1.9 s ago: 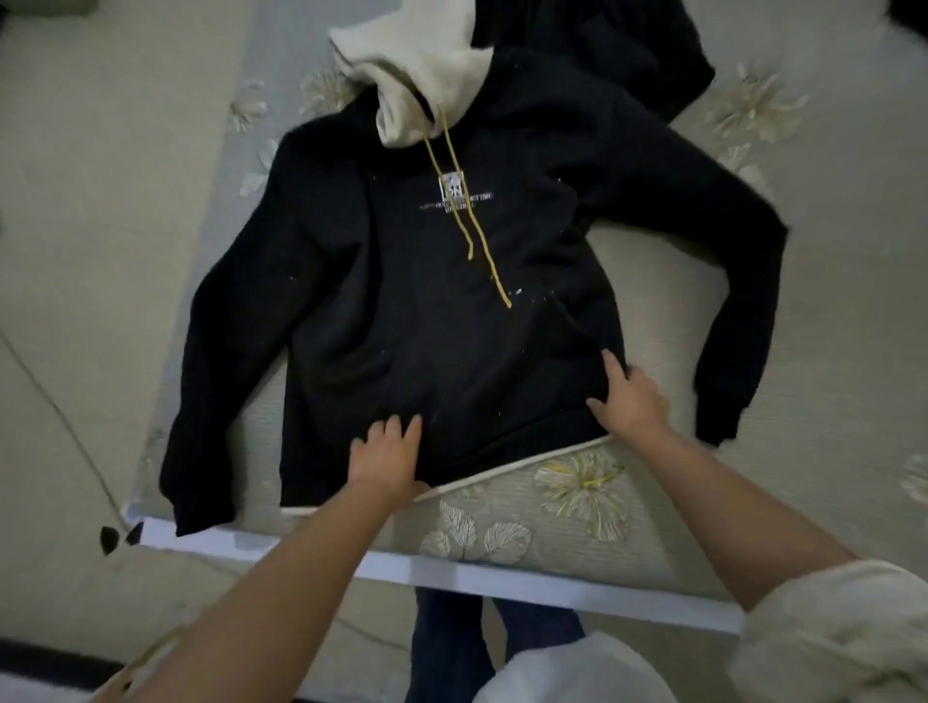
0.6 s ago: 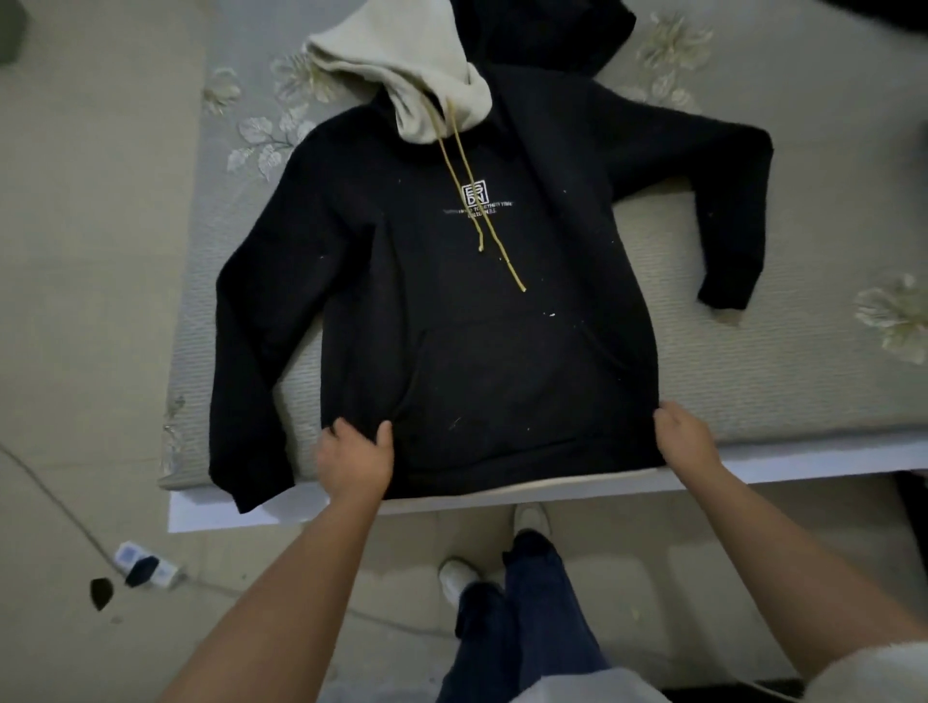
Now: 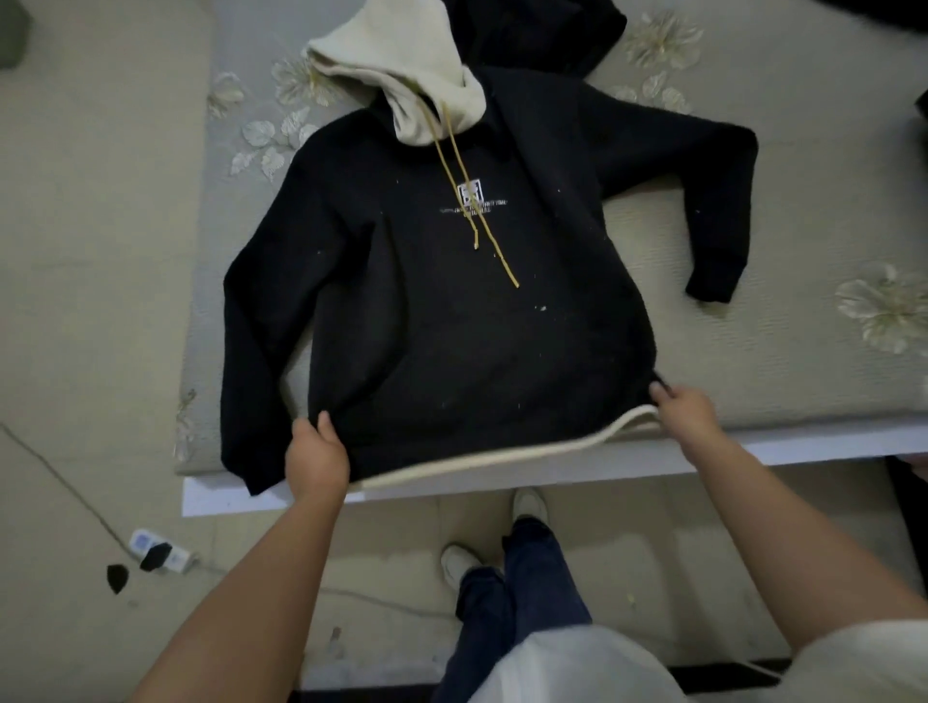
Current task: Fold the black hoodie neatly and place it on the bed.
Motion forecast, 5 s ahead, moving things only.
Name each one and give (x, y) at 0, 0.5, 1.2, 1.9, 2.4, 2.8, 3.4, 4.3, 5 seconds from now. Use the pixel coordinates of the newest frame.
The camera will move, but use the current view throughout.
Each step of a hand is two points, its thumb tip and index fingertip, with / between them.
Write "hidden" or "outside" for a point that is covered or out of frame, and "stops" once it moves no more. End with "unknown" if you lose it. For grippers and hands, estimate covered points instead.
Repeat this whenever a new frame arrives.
black hoodie with cream hood: (478, 275) (480, 324) (447, 312) (429, 275) (373, 258) (380, 221) (408, 202) (411, 169) (464, 273)
left hand: (316, 412)/(312, 432) (322, 507)/(319, 458) (336, 334)/(328, 335) (232, 291)/(232, 309) (181, 257)/(175, 235) (268, 176)/(266, 169) (328, 101)/(333, 92) (329, 79)/(358, 87) (418, 226)/(401, 268)
right hand: (650, 384)/(653, 400) (670, 497)/(663, 493) (497, 295)/(504, 294) (379, 172)/(381, 172) (328, 177)/(325, 166) (374, 120)/(393, 112) (437, 105)/(436, 114) (461, 47)/(451, 39) (491, 233)/(496, 245)

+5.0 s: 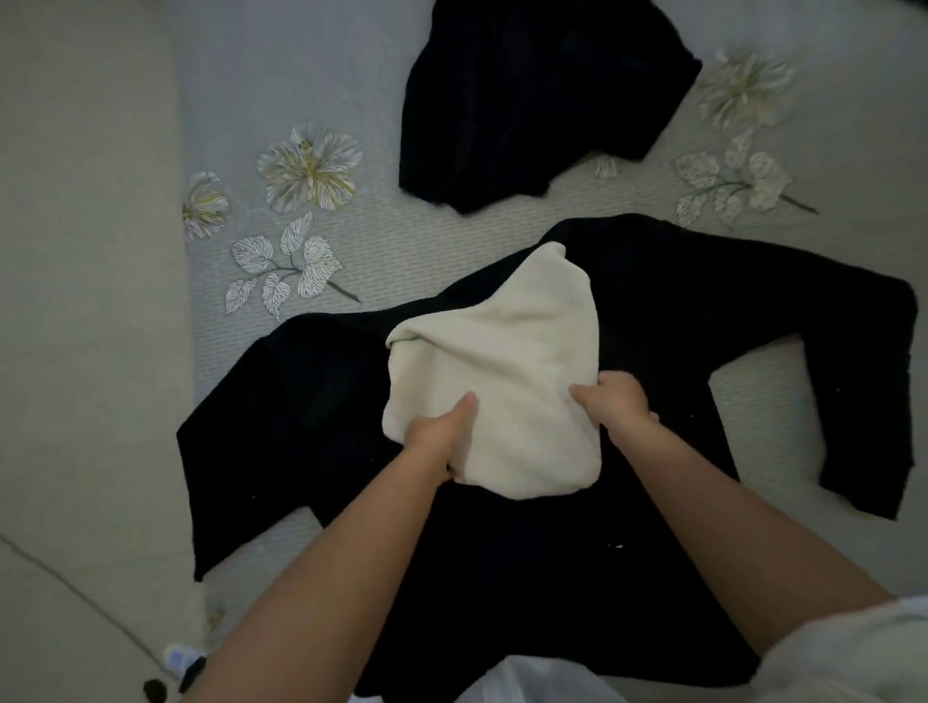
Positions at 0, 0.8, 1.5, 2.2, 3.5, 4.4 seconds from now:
black hoodie with cream hood: (536, 442) (523, 464) (532, 457) (544, 449) (468, 513) (473, 504)
left hand: (475, 392)/(452, 428) (377, 401)/(368, 409) (431, 382)/(376, 352) (610, 454)/(573, 400) (326, 488)/(343, 487) (223, 550)/(241, 560)
right hand: (564, 384)/(570, 397) (566, 454)/(606, 383) (534, 500)/(538, 452) (912, 394)/(889, 390) (536, 403)/(533, 371) (393, 521)/(369, 446)

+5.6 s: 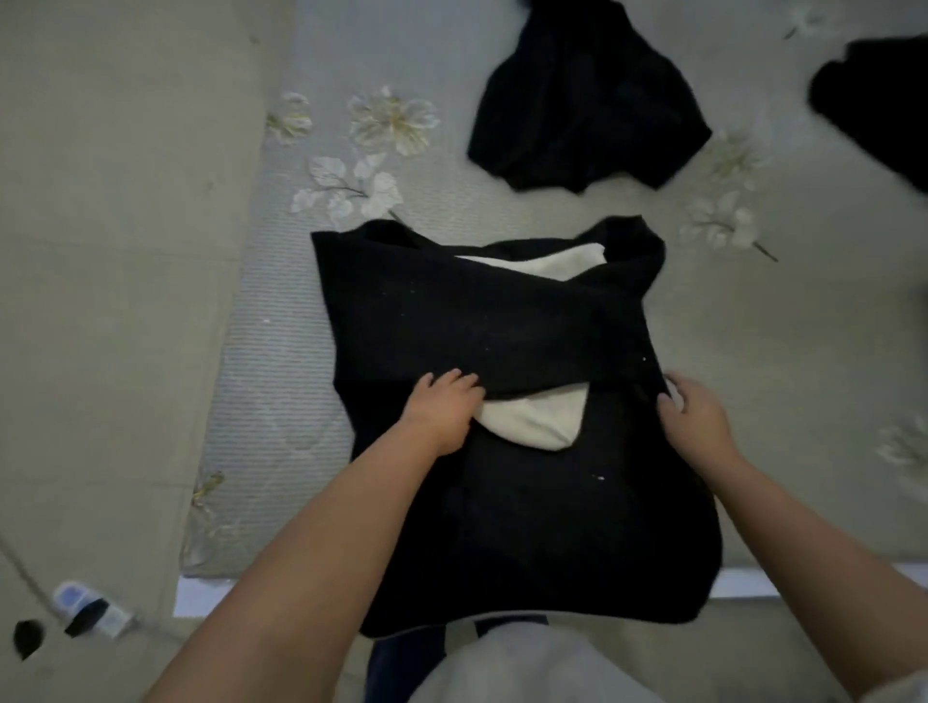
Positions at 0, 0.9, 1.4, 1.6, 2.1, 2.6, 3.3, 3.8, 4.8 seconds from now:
black hoodie with cream hood: (522, 420) (508, 400) (517, 415) (537, 435) (561, 555) (582, 396) (507, 374) (500, 364) (508, 359)
left hand: (464, 413)/(485, 378) (396, 609)/(354, 578) (407, 654)/(383, 637) (405, 699)/(370, 679) outside (320, 350)/(300, 335) (435, 386)/(399, 353) (518, 396)/(506, 359) (452, 474)/(451, 412)
right hand: (661, 397)/(664, 374) (694, 546)/(709, 514) (693, 617)/(696, 609) (715, 630)/(730, 619) outside/(785, 626) (823, 318)/(840, 318) (572, 333)/(569, 305) (666, 407)/(700, 407) (624, 437)/(591, 392)

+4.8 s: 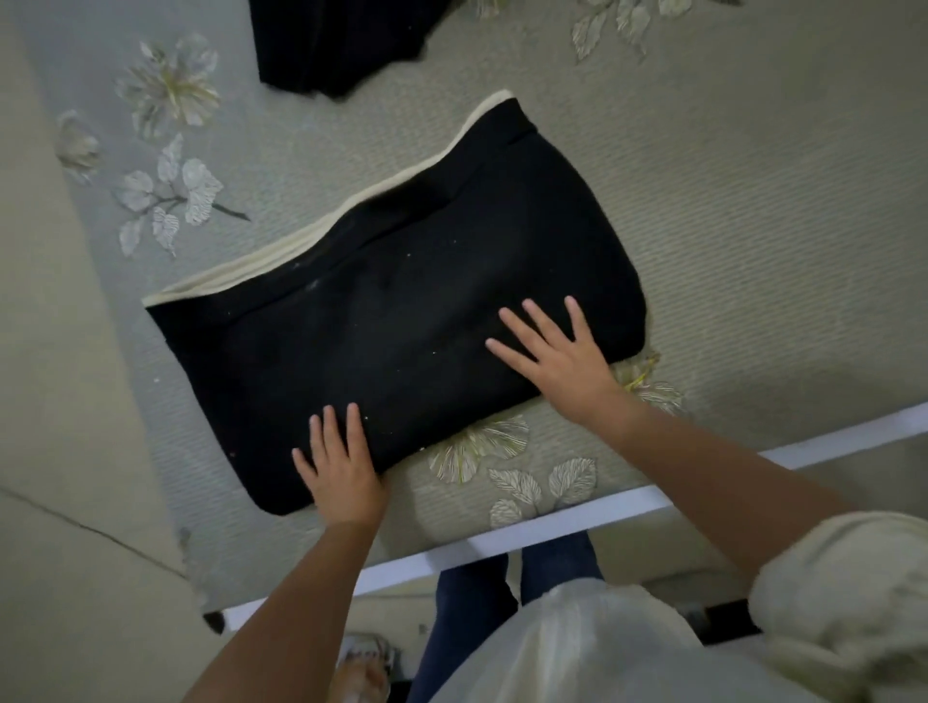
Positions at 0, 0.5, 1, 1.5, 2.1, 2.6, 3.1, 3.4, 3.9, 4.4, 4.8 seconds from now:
black hoodie with cream hood: (406, 312) (431, 319) (827, 411) outside outside outside stops
left hand: (369, 468)/(344, 407) (316, 431)/(336, 382) (725, 308)/(729, 297) outside outside outside outside outside outside unknown
right hand: (547, 361)/(484, 328) (568, 374)/(514, 328) outside outside outside outside outside outside outside unknown

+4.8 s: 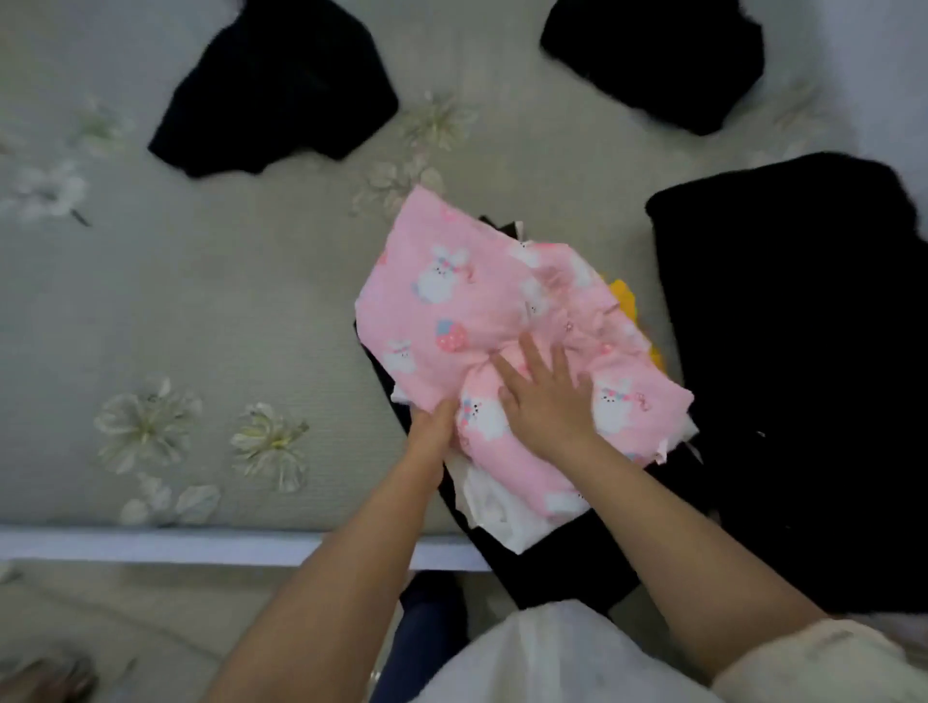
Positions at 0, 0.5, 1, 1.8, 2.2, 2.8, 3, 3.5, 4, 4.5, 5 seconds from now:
black hoodie with cream hood: (558, 558) (558, 558) (558, 558) (558, 558) (558, 558) (558, 558) (558, 558) (425, 332) (424, 335) (432, 322) (463, 299)
stack of pink, white and yellow clothes: (515, 362) (502, 361) (505, 372) (540, 409) (547, 414) (540, 419) (527, 409) (555, 401) (552, 382) (572, 380) (602, 371)
left hand: (462, 401)/(450, 376) (465, 424)/(440, 368) (517, 437)/(511, 370) (525, 444)/(545, 404) (458, 317)/(443, 274) (464, 331)/(480, 305) (440, 338)/(441, 302) (411, 407)/(407, 395) (434, 409)/(428, 400) (497, 403)/(454, 380) (513, 360)/(493, 341)
right hand: (500, 379)/(492, 338) (589, 406)/(620, 372) (586, 428)/(611, 447) (643, 524)/(649, 539) (642, 496)/(735, 508) (618, 543)/(682, 580) (543, 489)/(574, 475) (442, 452)/(487, 398) (476, 419)/(513, 357) (528, 400)/(542, 339) (573, 371)/(574, 334)

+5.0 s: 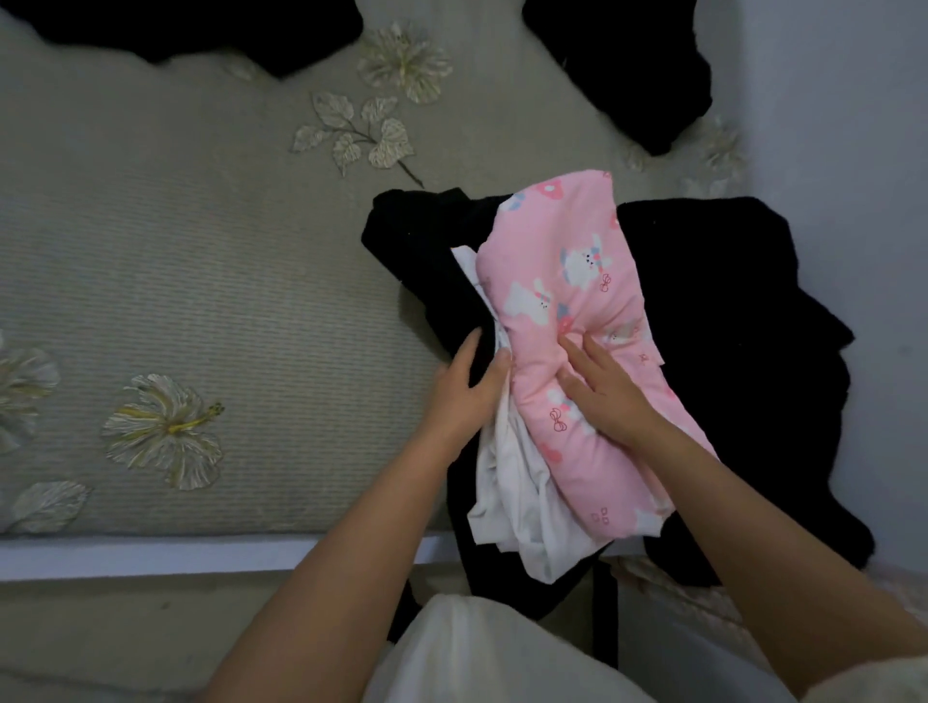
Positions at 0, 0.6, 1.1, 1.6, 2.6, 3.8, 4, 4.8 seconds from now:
black hoodie with cream hood: (432, 275) (654, 236) (755, 248) (750, 389) (624, 473) hidden outside outside
stack of pink, white and yellow clothes: (573, 370) (628, 360) (624, 358) (634, 363) (620, 391) outside (846, 360) (838, 340)
left hand: (504, 353)/(474, 328) (603, 328)/(556, 289) (598, 363)/(520, 300) (612, 377)/(501, 364) (556, 408)/(517, 422) outside (792, 359)/(713, 352) (842, 365)/(750, 310)
right hand: (555, 369)/(555, 331) (606, 347)/(603, 316) (647, 346)/(611, 318) (570, 308)/(473, 331) (522, 348)/(515, 341) outside (789, 278)/(730, 265) (855, 348)/(897, 317)

